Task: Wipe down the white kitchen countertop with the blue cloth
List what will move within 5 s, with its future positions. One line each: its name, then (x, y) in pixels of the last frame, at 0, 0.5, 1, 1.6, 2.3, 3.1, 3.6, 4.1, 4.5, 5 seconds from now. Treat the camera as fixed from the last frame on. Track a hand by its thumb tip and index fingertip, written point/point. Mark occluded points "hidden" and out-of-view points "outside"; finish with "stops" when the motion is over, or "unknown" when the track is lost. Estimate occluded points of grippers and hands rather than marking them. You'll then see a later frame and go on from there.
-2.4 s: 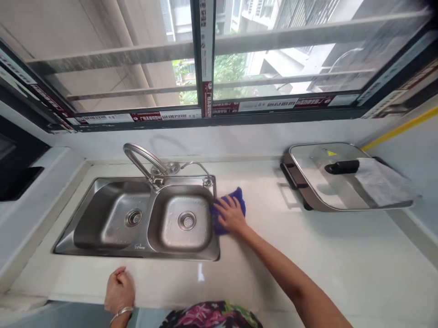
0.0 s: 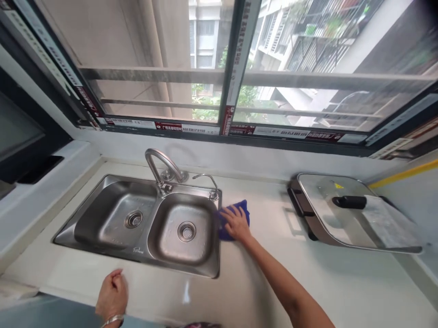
blue cloth: (233, 220) (238, 264) (262, 249) (248, 285) (239, 196) (236, 261) outside (237, 296) (216, 288) (303, 315)
left hand: (115, 275)/(120, 273) (117, 278)/(123, 272) (118, 278)/(125, 272) (118, 278)/(124, 273) (117, 281)/(122, 277) (119, 278)/(127, 273) (108, 277)/(114, 270) (110, 275)/(116, 269) (108, 276)/(114, 270) (106, 275)/(111, 269)
right hand: (228, 223)/(220, 213) (243, 257)/(238, 251) (272, 237)/(276, 220) (232, 279)/(230, 263) (229, 190)/(232, 184) (224, 262)/(217, 254) (287, 324)/(277, 301) (222, 293)/(218, 274) (203, 291)/(197, 277) (287, 310)/(281, 291)

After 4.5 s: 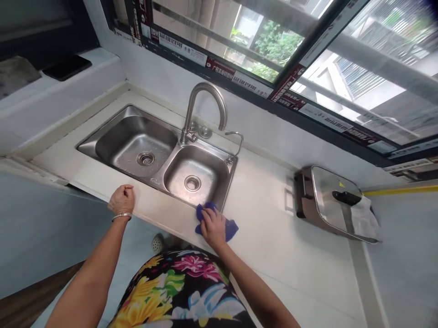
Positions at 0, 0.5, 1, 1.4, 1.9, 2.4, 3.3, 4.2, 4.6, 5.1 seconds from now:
blue cloth: (216, 222) (272, 253) (308, 276) (291, 237) (243, 196) (235, 232) (244, 183) (246, 174) (235, 207) (264, 299)
right hand: (204, 222)/(201, 212) (261, 249)/(261, 238) (303, 260)/(308, 256) (287, 223)/(292, 221) (233, 190)/(236, 182) (223, 233)/(220, 221) (233, 179)/(234, 172) (237, 169)/(238, 162) (222, 201)/(225, 192) (255, 285)/(262, 276)

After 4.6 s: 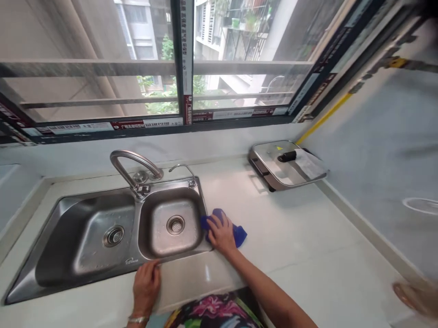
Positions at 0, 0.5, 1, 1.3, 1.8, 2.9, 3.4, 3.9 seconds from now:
blue cloth: (224, 229) (304, 303) outside (309, 279) (270, 256) outside (350, 281) (311, 271)
left hand: (155, 269)/(158, 263) (205, 251)/(206, 240) (206, 249)/(206, 239) (206, 249)/(206, 240) (205, 247)/(205, 238) (206, 240)/(201, 236) unknown
right hand: (211, 231)/(207, 221) (288, 293)/(288, 277) (329, 321)/(343, 318) (298, 262)/(307, 256) (255, 246)/(258, 234) outside (337, 264)/(346, 259) (295, 256)/(303, 247)

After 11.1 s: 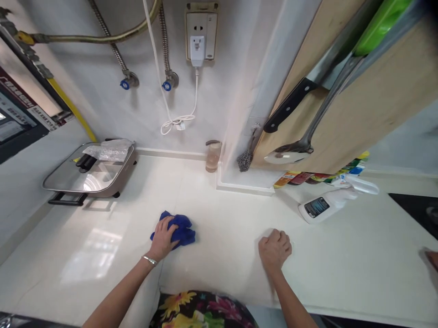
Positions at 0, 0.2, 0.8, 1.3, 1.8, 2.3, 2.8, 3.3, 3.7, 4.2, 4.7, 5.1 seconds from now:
blue cloth: (174, 230) (183, 214) (200, 177) (202, 183) (228, 225) (252, 211) (270, 207) (242, 205) (189, 200) (156, 213) (170, 259) (213, 268)
left hand: (177, 239)/(180, 229) (185, 221)/(185, 213) (205, 180)/(201, 175) (207, 186)/(205, 180) (231, 236)/(232, 224) (254, 222)/(257, 212) (272, 216)/(275, 207) (244, 214)/(247, 205) (194, 206)/(193, 198) (162, 216)/(157, 210) (174, 267)/(171, 255) (215, 284)/(217, 269)

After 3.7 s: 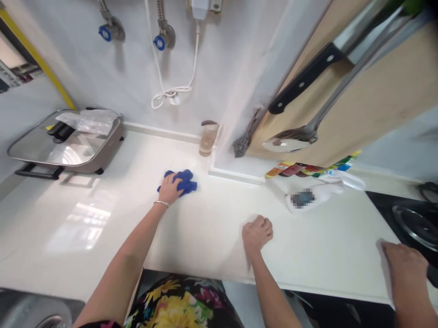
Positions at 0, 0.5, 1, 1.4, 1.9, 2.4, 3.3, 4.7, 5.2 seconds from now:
blue cloth: (178, 183) (141, 194) (154, 239) (196, 249) (239, 249) (267, 260) (248, 196) (213, 232) (213, 235)
left hand: (182, 189)/(182, 182) (148, 198)/(143, 191) (157, 247)/(155, 235) (197, 263)/(200, 249) (240, 265)/(246, 250) (269, 278)/(275, 261) (250, 205)/(250, 195) (196, 225)/(198, 218) (197, 227)/(198, 224)
right hand: (252, 224)/(258, 216) (252, 225)/(259, 218) (250, 226)/(258, 217) (250, 229)/(255, 218) (274, 248)/(272, 236) (300, 256)/(296, 243) (303, 259)/(300, 247) (254, 240)/(254, 229) (209, 224)/(207, 221)

